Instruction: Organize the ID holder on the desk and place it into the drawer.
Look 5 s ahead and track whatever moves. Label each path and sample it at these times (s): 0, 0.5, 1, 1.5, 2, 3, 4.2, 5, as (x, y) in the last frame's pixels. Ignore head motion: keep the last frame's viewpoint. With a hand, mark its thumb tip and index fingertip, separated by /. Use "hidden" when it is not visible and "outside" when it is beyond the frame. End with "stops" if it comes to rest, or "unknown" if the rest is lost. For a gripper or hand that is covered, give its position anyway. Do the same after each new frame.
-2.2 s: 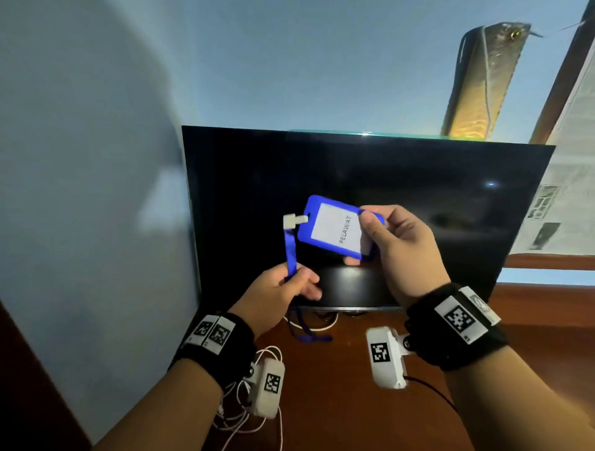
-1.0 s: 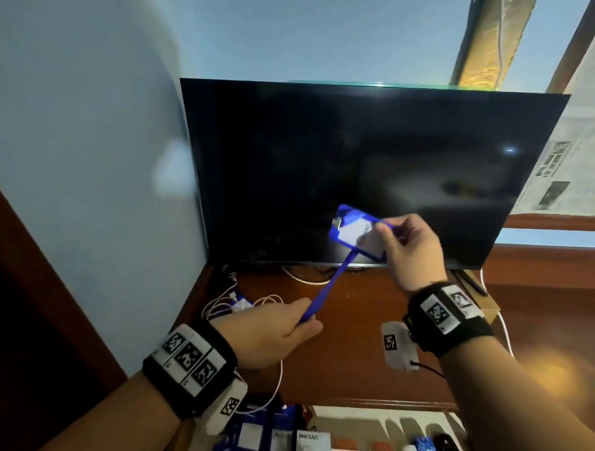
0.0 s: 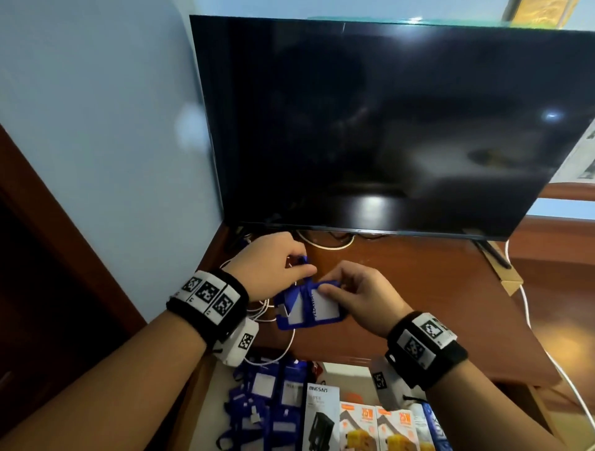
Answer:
blue ID holder with lanyard: (311, 304) (300, 334) (278, 391) (261, 394) (265, 383) (265, 388) stops
blue ID holder with lanyard: (258, 269) (258, 269) (258, 269) (258, 269) (258, 269) (258, 269) (273, 215) (393, 49)
left hand: (317, 267)/(304, 270) (283, 325)/(292, 317) (273, 369)/(273, 369) (268, 375)/(259, 374) (265, 364)/(264, 365) (242, 370)/(246, 366) (242, 232)/(234, 202) (324, 164)/(338, 174)
right hand: (322, 287)/(323, 285) (318, 322)/(320, 324) (298, 386)/(308, 396) (320, 398)/(320, 392) (317, 396)/(317, 388) (264, 280)/(261, 280) (274, 215)/(277, 212) (408, 48)/(413, 36)

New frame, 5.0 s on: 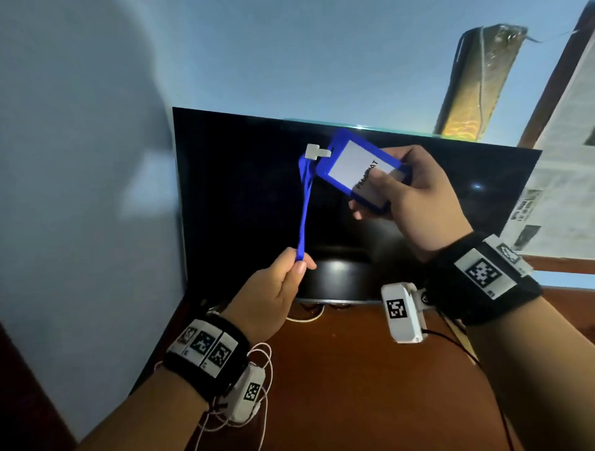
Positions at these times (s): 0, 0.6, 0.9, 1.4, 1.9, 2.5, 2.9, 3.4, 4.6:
blue ID holder with lanyard: (363, 173) (303, 371) (326, 301) outside (321, 385) (291, 407) outside outside outside
left hand: (302, 260)/(315, 268) (295, 253)/(291, 262) (278, 332)/(269, 350) (297, 359)/(283, 370) (309, 406)/(290, 425) (281, 422)/(288, 411) outside outside outside
right hand: (375, 171)/(378, 162) (314, 358)/(309, 357) (340, 313)/(346, 307) (293, 447)/(293, 447) (326, 381)/(337, 382) (305, 419)/(315, 414) outside outside outside

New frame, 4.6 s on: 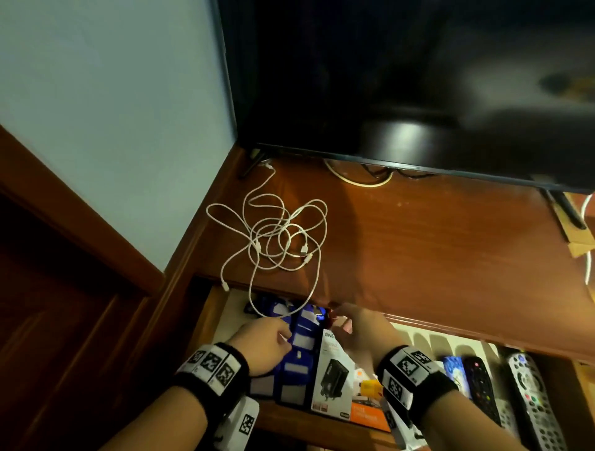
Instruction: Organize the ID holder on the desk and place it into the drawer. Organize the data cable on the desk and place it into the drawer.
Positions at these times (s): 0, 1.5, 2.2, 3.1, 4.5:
white data cable: (265, 253) outside hidden hidden hidden
left hand: (288, 339)/(289, 335) (344, 1)/outside outside outside/(406, 67) (384, 40)/(339, 124)
right hand: (336, 325)/(331, 316) (454, 8)/(461, 46) (425, 48)/(408, 109) (444, 21)/(422, 60) outside

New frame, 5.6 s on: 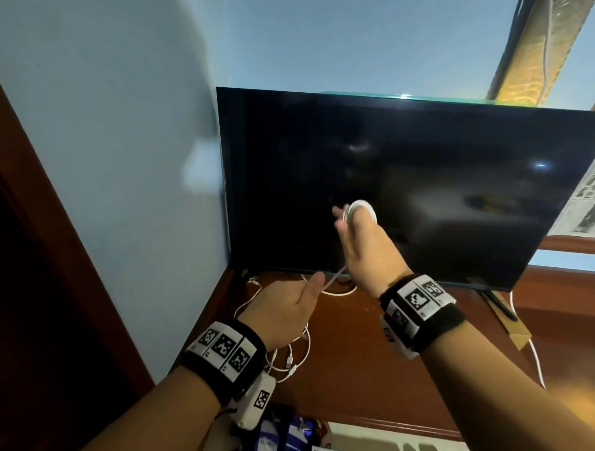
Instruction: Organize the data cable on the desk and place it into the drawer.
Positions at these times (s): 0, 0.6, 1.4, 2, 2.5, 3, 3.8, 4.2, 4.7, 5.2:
white data cable: (359, 216) (323, 250) (294, 326) (237, 444) outside outside (236, 419) (251, 386) (255, 374) (256, 379)
left hand: (323, 274)/(307, 316) (304, 269)/(288, 309) (297, 322)/(289, 312) (251, 412)/(251, 418) outside (239, 433)/(241, 428) (237, 405)/(236, 397) (252, 382)/(250, 353) (253, 345)/(254, 344) (254, 349)/(250, 344)
right hand: (342, 221)/(343, 227) (335, 236)/(319, 252) (295, 287)/(290, 341) (255, 426)/(251, 425) outside/(264, 447) outside/(243, 431) (244, 415)/(241, 424) (256, 383)/(254, 392) (261, 374)/(259, 378) (261, 370)/(256, 375)

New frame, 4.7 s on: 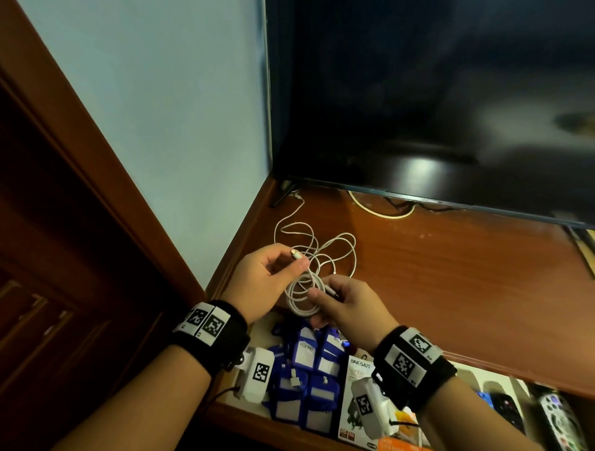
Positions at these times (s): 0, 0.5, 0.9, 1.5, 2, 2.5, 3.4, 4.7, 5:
white data cable: (305, 291) (307, 296) (308, 284) (302, 273) (314, 282) (320, 286) (317, 293) (269, 353) (266, 364)
left hand: (303, 261)/(305, 260) (307, 266)/(301, 260) (314, 280)/(304, 261) (297, 256)/(286, 250) (304, 261)/(313, 259) (310, 259)/(320, 262) (328, 281)/(329, 289) (264, 342)/(267, 337) (255, 347)/(265, 348)
right hand: (311, 292)/(309, 294) (313, 288)/(307, 291) (322, 276)/(312, 281) (312, 289)/(304, 275) (311, 283)/(323, 284) (304, 292)/(312, 287) (310, 298)/(333, 279) (269, 348)/(281, 361) (271, 371)/(274, 370)

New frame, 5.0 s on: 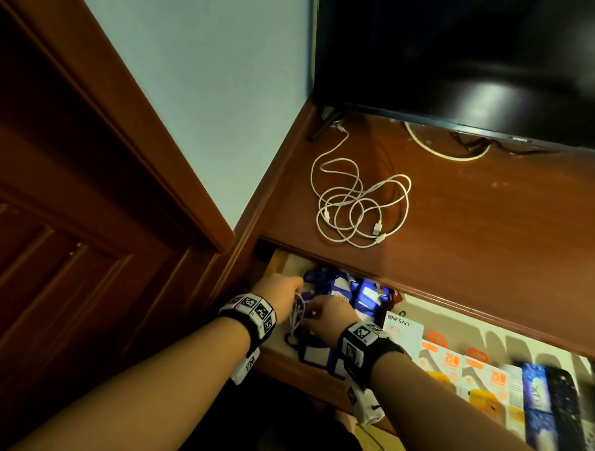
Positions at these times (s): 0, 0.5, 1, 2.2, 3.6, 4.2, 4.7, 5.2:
white data cable: (297, 312) (293, 313) (281, 307) outside hidden outside outside hidden
left hand: (286, 294)/(296, 295) (282, 300)/(298, 290) (262, 296)/(282, 288) outside/(518, 6) outside outside outside outside
right hand: (302, 318)/(305, 318) (305, 320)/(306, 318) (282, 306)/(298, 310) outside unknown

